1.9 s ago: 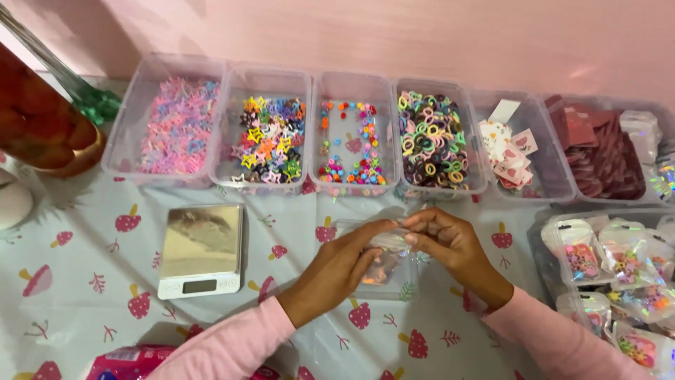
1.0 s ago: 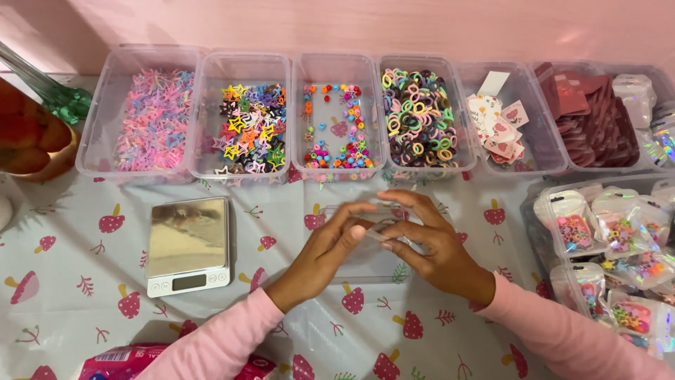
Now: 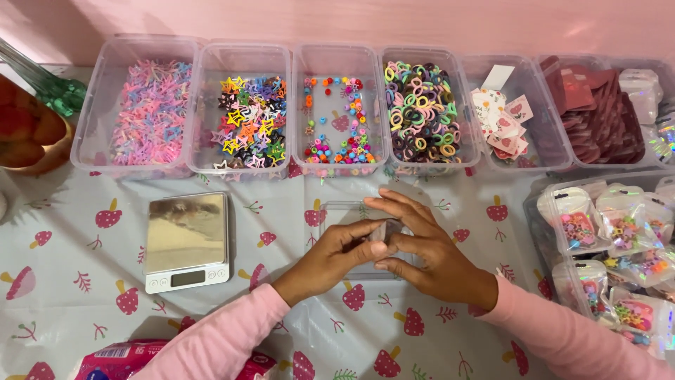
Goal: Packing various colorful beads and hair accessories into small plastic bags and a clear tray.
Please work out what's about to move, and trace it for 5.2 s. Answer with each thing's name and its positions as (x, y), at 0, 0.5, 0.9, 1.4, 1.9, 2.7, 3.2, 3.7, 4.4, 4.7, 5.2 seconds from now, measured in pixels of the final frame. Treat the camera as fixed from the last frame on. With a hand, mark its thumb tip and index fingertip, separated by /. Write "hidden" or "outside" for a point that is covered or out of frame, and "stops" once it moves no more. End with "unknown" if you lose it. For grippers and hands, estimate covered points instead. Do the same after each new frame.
small clear holographic zip bag: (382, 234) (376, 237) (347, 213) (294, 169) (296, 168) (293, 167) (311, 181) (347, 207) (357, 229) (352, 239) (328, 209)
handful of colorful beads: hidden hidden hidden hidden (312, 146) (329, 114) (345, 237) (341, 261) stops
left hand: (383, 244)/(400, 224) (391, 250)/(405, 213) (367, 226)/(372, 205) (302, 168)/(308, 157) (301, 170)/(308, 156) (292, 169)/(303, 157) (310, 178)/(321, 162) (344, 208)/(363, 190) (349, 215)/(384, 213) (355, 225)/(388, 226) (313, 189)/(354, 184)
right hand: (371, 261)/(380, 259) (375, 248)/(385, 246) (384, 234)/(381, 222) (322, 187)/(329, 166) (313, 179)/(325, 175) (343, 143)/(338, 134) (372, 229)/(359, 228) (392, 246)/(390, 239) (401, 226)/(392, 226) (376, 226)/(367, 223) (365, 239)/(364, 228)

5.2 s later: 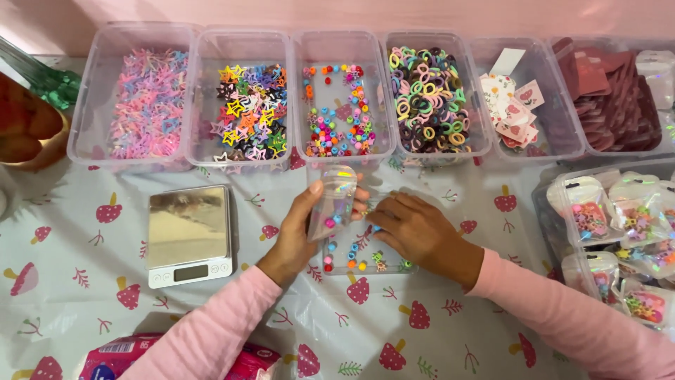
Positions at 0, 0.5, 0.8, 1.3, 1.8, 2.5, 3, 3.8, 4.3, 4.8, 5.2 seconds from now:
small clear holographic zip bag: (333, 203) (343, 210) (367, 234) (329, 202) (329, 201) (348, 217) (332, 201) (339, 207) (367, 236) (344, 213) (354, 218)
left hand: (318, 183)/(360, 176) (331, 189)/(370, 198) (362, 217)/(393, 230) (308, 174)/(354, 172) (307, 174)/(354, 173) (335, 193)/(378, 207) (309, 176)/(358, 176) (320, 182)/(366, 181) (370, 218)/(400, 219) (326, 187)/(370, 199) (346, 199)/(382, 205)
right hand: (371, 233)/(370, 221) (391, 217)/(379, 218) (382, 218)/(375, 211) (372, 217)/(361, 212) (375, 224)/(367, 221) (389, 205)/(379, 202) (385, 256)/(376, 247) (379, 259)/(376, 263) (387, 226)/(380, 216) (409, 256)/(402, 250) (391, 244)/(386, 243)

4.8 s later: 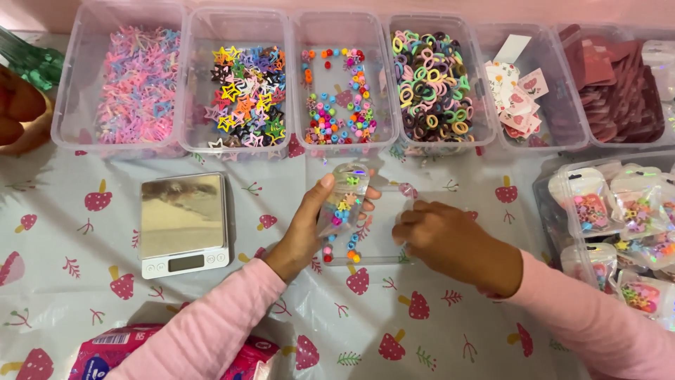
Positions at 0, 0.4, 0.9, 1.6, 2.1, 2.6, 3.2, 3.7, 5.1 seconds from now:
small clear holographic zip bag: (344, 201) (354, 206) (361, 220) (319, 182) (341, 198) (365, 224) (318, 181) (319, 180) (334, 200)
handful of colorful beads: (342, 250) (342, 250) (342, 250) (342, 250) (342, 250) (342, 250) (342, 250) (337, 255) (362, 43)
left hand: (326, 173)/(371, 186) (346, 185)/(382, 193) (354, 198)/(386, 216) (300, 162)/(340, 153) (328, 175)/(365, 172) (362, 203)/(393, 198) (299, 158)/(337, 160) (303, 157)/(339, 156) (319, 181)/(351, 173)
right hand: (407, 245)/(400, 239) (391, 233)/(386, 231) (390, 208)/(378, 202) (367, 231)/(350, 231) (376, 231)/(372, 238) (388, 209)/(375, 209) (330, 268)/(327, 230) (344, 283)/(340, 257) (326, 62)/(331, 64)

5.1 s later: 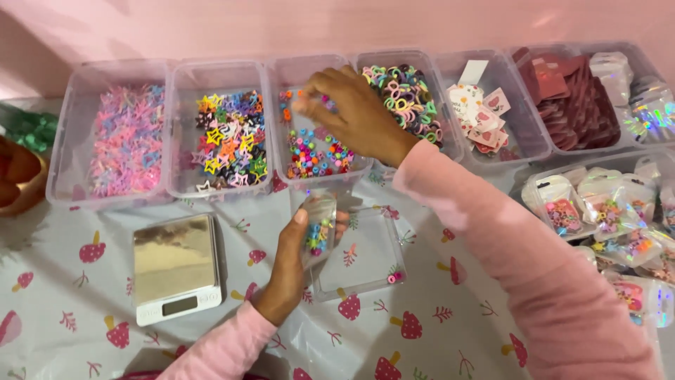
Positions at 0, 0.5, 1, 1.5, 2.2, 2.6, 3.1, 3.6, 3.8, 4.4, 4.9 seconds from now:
small clear holographic zip bag: (319, 229) (320, 240) (377, 209) (419, 186) (435, 183) (385, 237) (364, 267) (365, 265) (361, 257) (372, 260) (371, 261)
small pink printed sticker: hidden hidden hidden (456, 117) (479, 92) (432, 195) (369, 263) hidden hidden hidden hidden
left hand: (302, 213)/(333, 202) (317, 218)/(342, 209) (388, 179)/(411, 182) (433, 156)/(454, 165) (447, 149)/(467, 159) (381, 211)/(423, 219) (349, 251)/(391, 250) (357, 255)/(396, 265) (380, 263)/(388, 253) (373, 256)/(373, 251) (371, 264)/(374, 259)
right hand: (296, 108)/(304, 107) (481, 100)/(477, 102) (448, 114)/(448, 86) (463, 126)/(460, 104) (495, 81)/(483, 74) (453, 188)/(457, 189) (392, 258)/(376, 253) (379, 268)/(374, 266) (385, 259)/(376, 256) (391, 255)/(382, 236) (384, 262)/(372, 247)

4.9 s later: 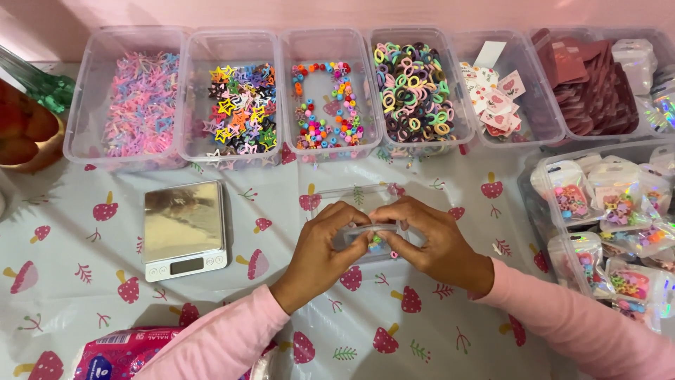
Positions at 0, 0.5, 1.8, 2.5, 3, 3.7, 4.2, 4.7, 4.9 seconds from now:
small clear holographic zip bag: (371, 235) (372, 234) (503, 159) (657, 185) stops
small clear holographic zip bag: hidden hidden hidden hidden hidden (654, 98) (617, 42) (385, 176) (389, 206)
left hand: (370, 234)/(373, 229) (369, 230)/(372, 220) (355, 221)/(360, 209) (325, 225)/(328, 219) unknown
right hand: (383, 233)/(371, 215) (388, 228)/(379, 208) (539, 146)/(556, 123) outside outside (622, 116)/(633, 94) (614, 51)/(643, 18) (434, 177)/(405, 177) (419, 186)/(404, 178)

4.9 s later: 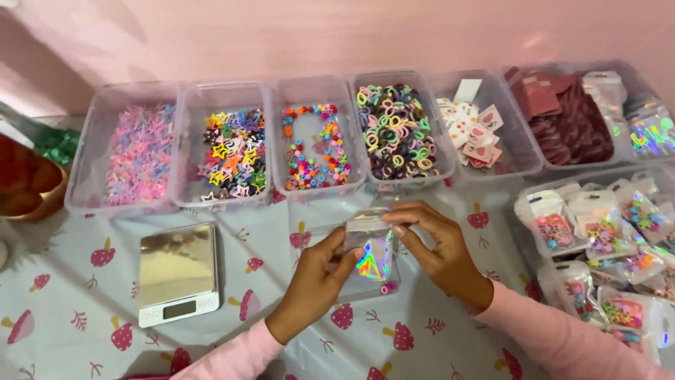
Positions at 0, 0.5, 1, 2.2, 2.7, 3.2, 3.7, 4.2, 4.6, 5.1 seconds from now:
small clear holographic zip bag: (370, 249) (371, 247) (367, 259) (376, 268) (363, 268) (367, 275) (326, 223) (281, 203) (271, 195) (272, 194)
left hand: (361, 252)/(368, 243) (353, 262)/(368, 227) (360, 252)/(364, 249) (376, 268)/(393, 252) (379, 279)/(384, 255) (386, 290)/(384, 262) (331, 227)/(345, 217) (272, 192)/(291, 181) (261, 190)/(282, 177) (264, 192)/(284, 178)
right hand: (398, 229)/(383, 222) (376, 260)/(378, 249) (378, 254)/(377, 247) (361, 276)/(374, 282) (363, 272)/(375, 268) (369, 282)/(380, 277) (372, 252)/(359, 231) (319, 180)/(312, 171) (286, 182)/(306, 195) (302, 186)/(320, 193)

